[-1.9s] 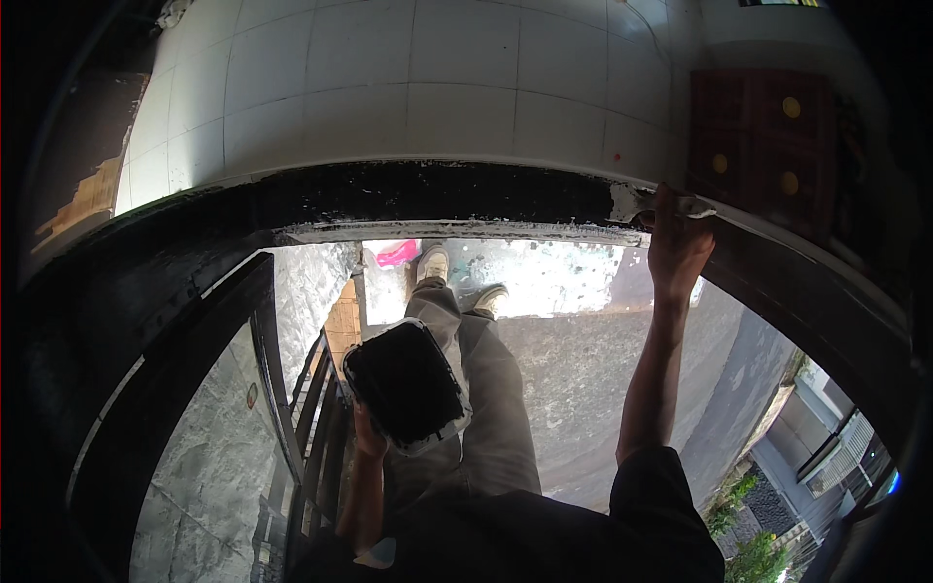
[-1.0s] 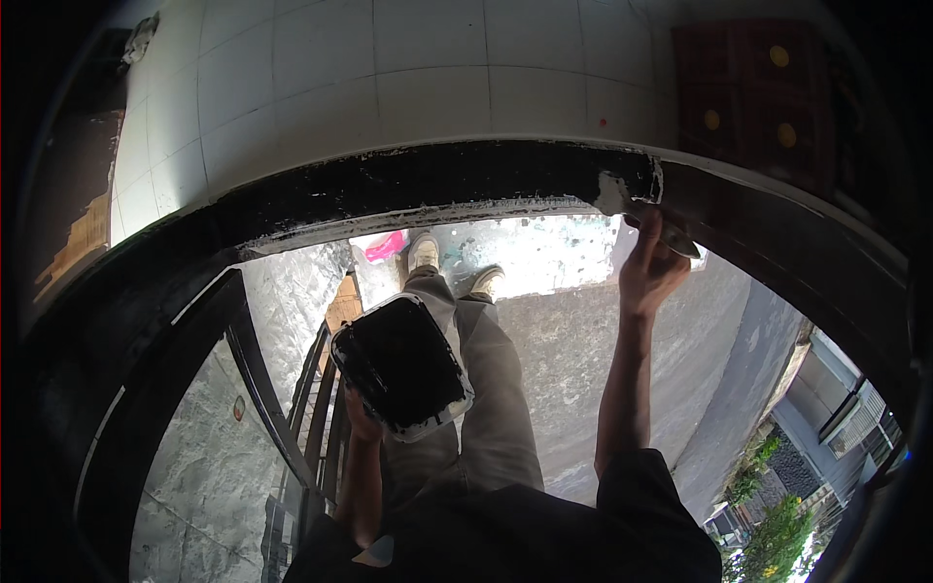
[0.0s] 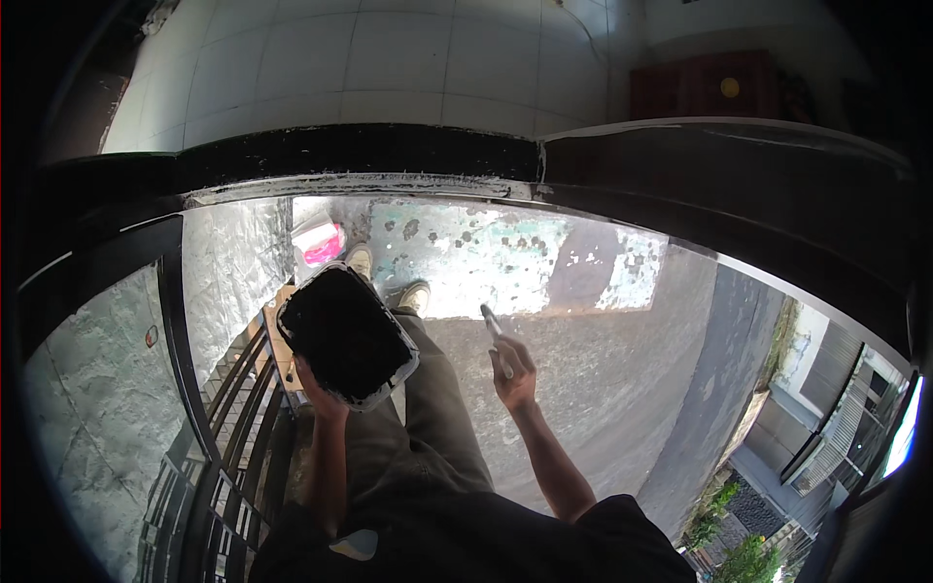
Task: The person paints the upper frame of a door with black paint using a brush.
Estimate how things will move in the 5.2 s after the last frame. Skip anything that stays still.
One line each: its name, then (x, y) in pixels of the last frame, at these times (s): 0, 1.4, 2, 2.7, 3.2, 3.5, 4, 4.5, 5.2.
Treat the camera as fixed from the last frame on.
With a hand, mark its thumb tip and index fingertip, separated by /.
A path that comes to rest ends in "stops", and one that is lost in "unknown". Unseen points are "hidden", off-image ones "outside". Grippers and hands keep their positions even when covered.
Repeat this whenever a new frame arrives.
rectangular tub of black paint: (347, 335) (406, 312) (511, 366) (337, 275) (266, 262) (293, 240) (402, 274) (377, 240) (342, 121)
paint brush: (496, 329) (526, 395) (666, 463) hidden hidden hidden hidden hidden hidden
left hand: (345, 379)/(301, 364) (298, 298)/(342, 224) (403, 338)/(453, 239) (231, 249)/(291, 158) (169, 245)/(213, 169) (179, 224)/(232, 130) (280, 284)/(312, 197) (257, 272)/(297, 191) (212, 131)/(274, 79)
right hand: (493, 353)/(498, 343) (535, 390)/(530, 393) (674, 491)/(668, 483) unknown

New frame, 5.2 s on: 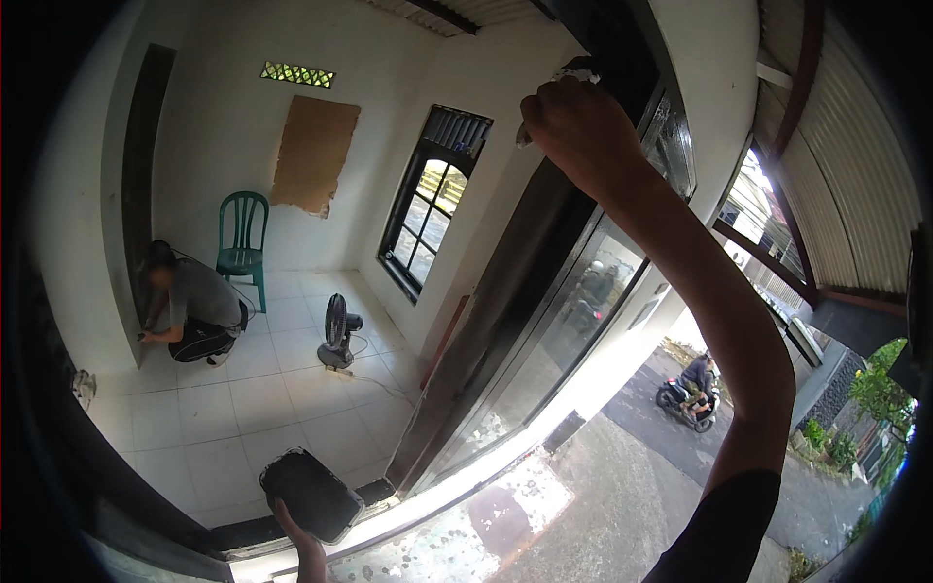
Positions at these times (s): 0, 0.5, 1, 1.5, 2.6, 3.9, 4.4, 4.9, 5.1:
rectangular tub of black paint: (312, 496) (313, 488) (307, 489) (307, 495) (292, 492) hidden (278, 484) stops
paint brush: (571, 79) (587, 102) (536, 152) (563, 169) (604, 120) (677, 124) (669, 127) (694, 98) (692, 101)
left hand: (273, 503)/(276, 487) (275, 492)/(278, 475) (269, 495)/(270, 479) (270, 500)/(272, 483) (255, 502)/(254, 484) unknown
right hand: (550, 121)/(554, 119) (568, 138)/(578, 131) (528, 166)/(542, 157) (542, 206)/(539, 198) (604, 122)/(596, 109) (714, 117)/(704, 118) (704, 126)/(696, 124) (725, 98)/(720, 93) (716, 99)/(713, 98)

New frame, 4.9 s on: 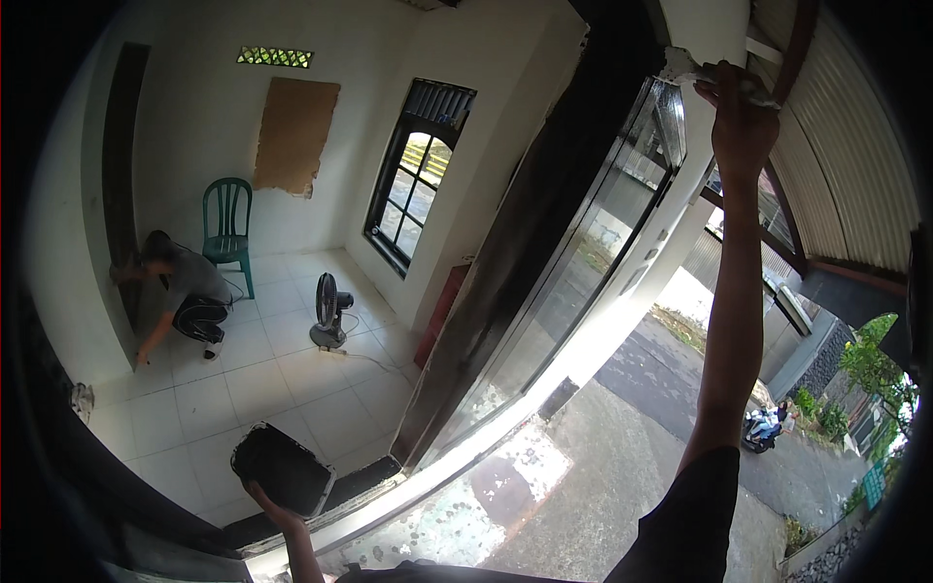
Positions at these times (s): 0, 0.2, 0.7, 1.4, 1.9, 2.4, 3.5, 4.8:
rectangular tub of black paint: (283, 471) (283, 470) hidden hidden (277, 468) (273, 470) (333, 470) (448, 497)
paint brush: (691, 69) (688, 71) (683, 59) (677, 70) (700, 77) (606, 191) (483, 492) (483, 506)
right hand: (722, 70)/(716, 65) (712, 70)/(709, 69) (698, 64)/(698, 50) (701, 63)/(699, 60) (733, 76)/(723, 72) (614, 208)/(617, 196) (496, 488)/(495, 485) (485, 497)/(498, 492)

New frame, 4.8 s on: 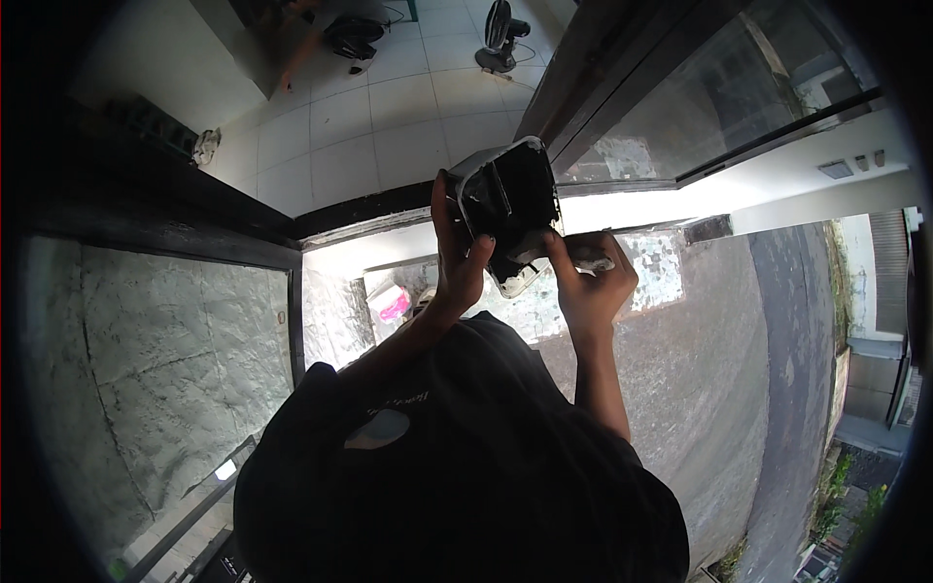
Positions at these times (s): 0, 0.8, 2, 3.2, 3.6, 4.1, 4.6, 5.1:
rectangular tub of black paint: (506, 213) (521, 266) (468, 233) (494, 85) (473, 54) (405, 129) (367, 142) (359, 139)
paint brush: (542, 248) (563, 277) (503, 234) hidden hidden hidden outside hidden
left hand: (493, 239)/(436, 173) (488, 274)/(454, 222) (433, 231)/(402, 183) (433, 73)/(472, 60) (408, 43)/(445, 33) (350, 127)/(376, 113) (313, 151)/(329, 136) (306, 149)/(322, 133)
right hand: (550, 235)/(571, 241) (588, 276)/(597, 276) (545, 221)/(540, 225) unknown

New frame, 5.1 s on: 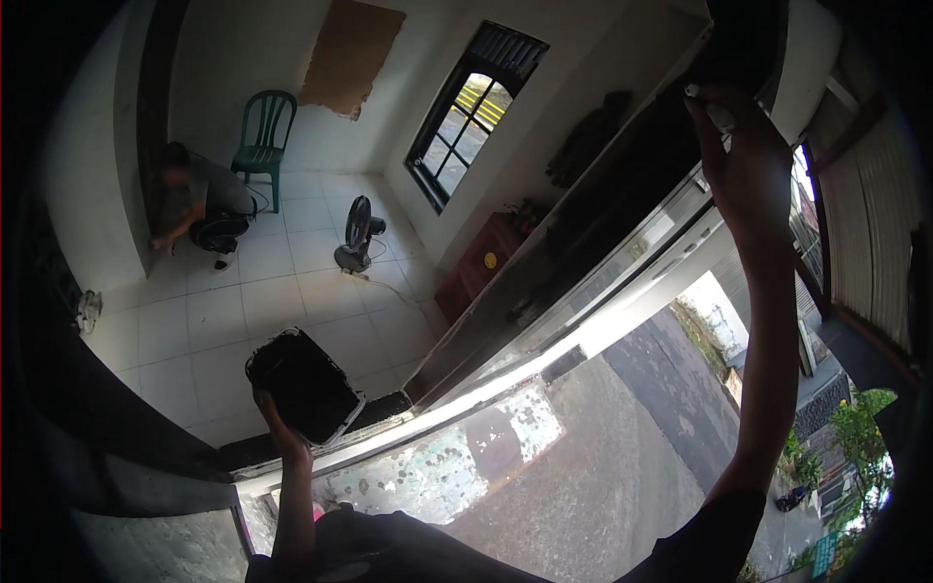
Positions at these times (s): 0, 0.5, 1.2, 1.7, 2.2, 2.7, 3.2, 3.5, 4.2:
rectangular tub of black paint: (305, 386) (298, 379) (294, 378) (290, 383) (286, 381) (288, 380) stops
paint brush: (700, 99) (545, 261) (548, 298) (717, 73) (671, 77) (697, 60) (689, 65) (679, 91) (696, 85)
right hand: (690, 111)/(692, 101) (548, 274)/(550, 267) (537, 331)/(542, 324) (698, 76)/(703, 66) (635, 113)/(641, 103) (655, 82)/(664, 84) (649, 88)/(656, 83) (640, 109)/(648, 108) (662, 112)/(669, 115)

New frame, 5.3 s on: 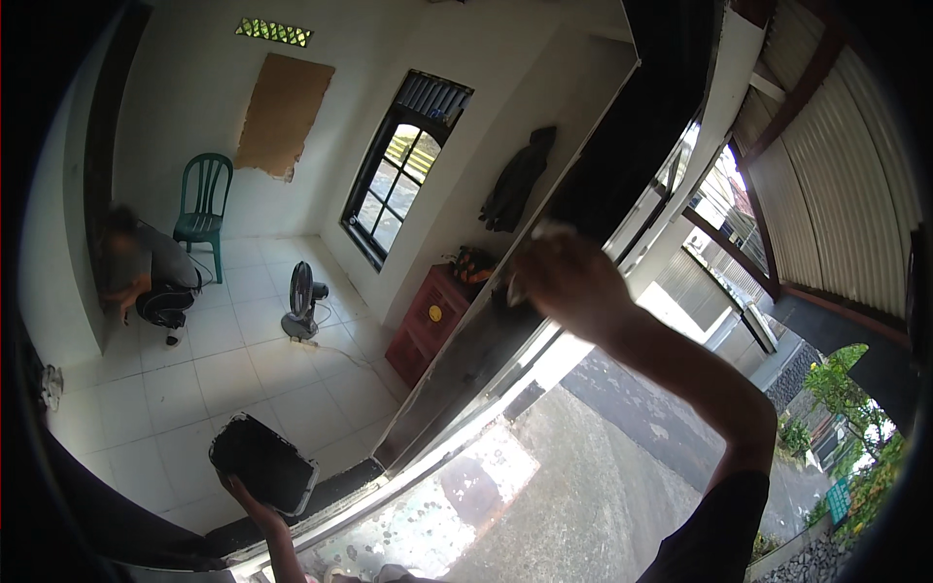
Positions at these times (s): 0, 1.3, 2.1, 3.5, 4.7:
paint brush: (547, 236) (577, 151) (646, 125) (732, 117) (639, 101)
right hand: (523, 274)/(525, 260) (566, 177)/(574, 165) (631, 158)/(639, 149) (752, 115)/(754, 115) (614, 131)/(622, 125)

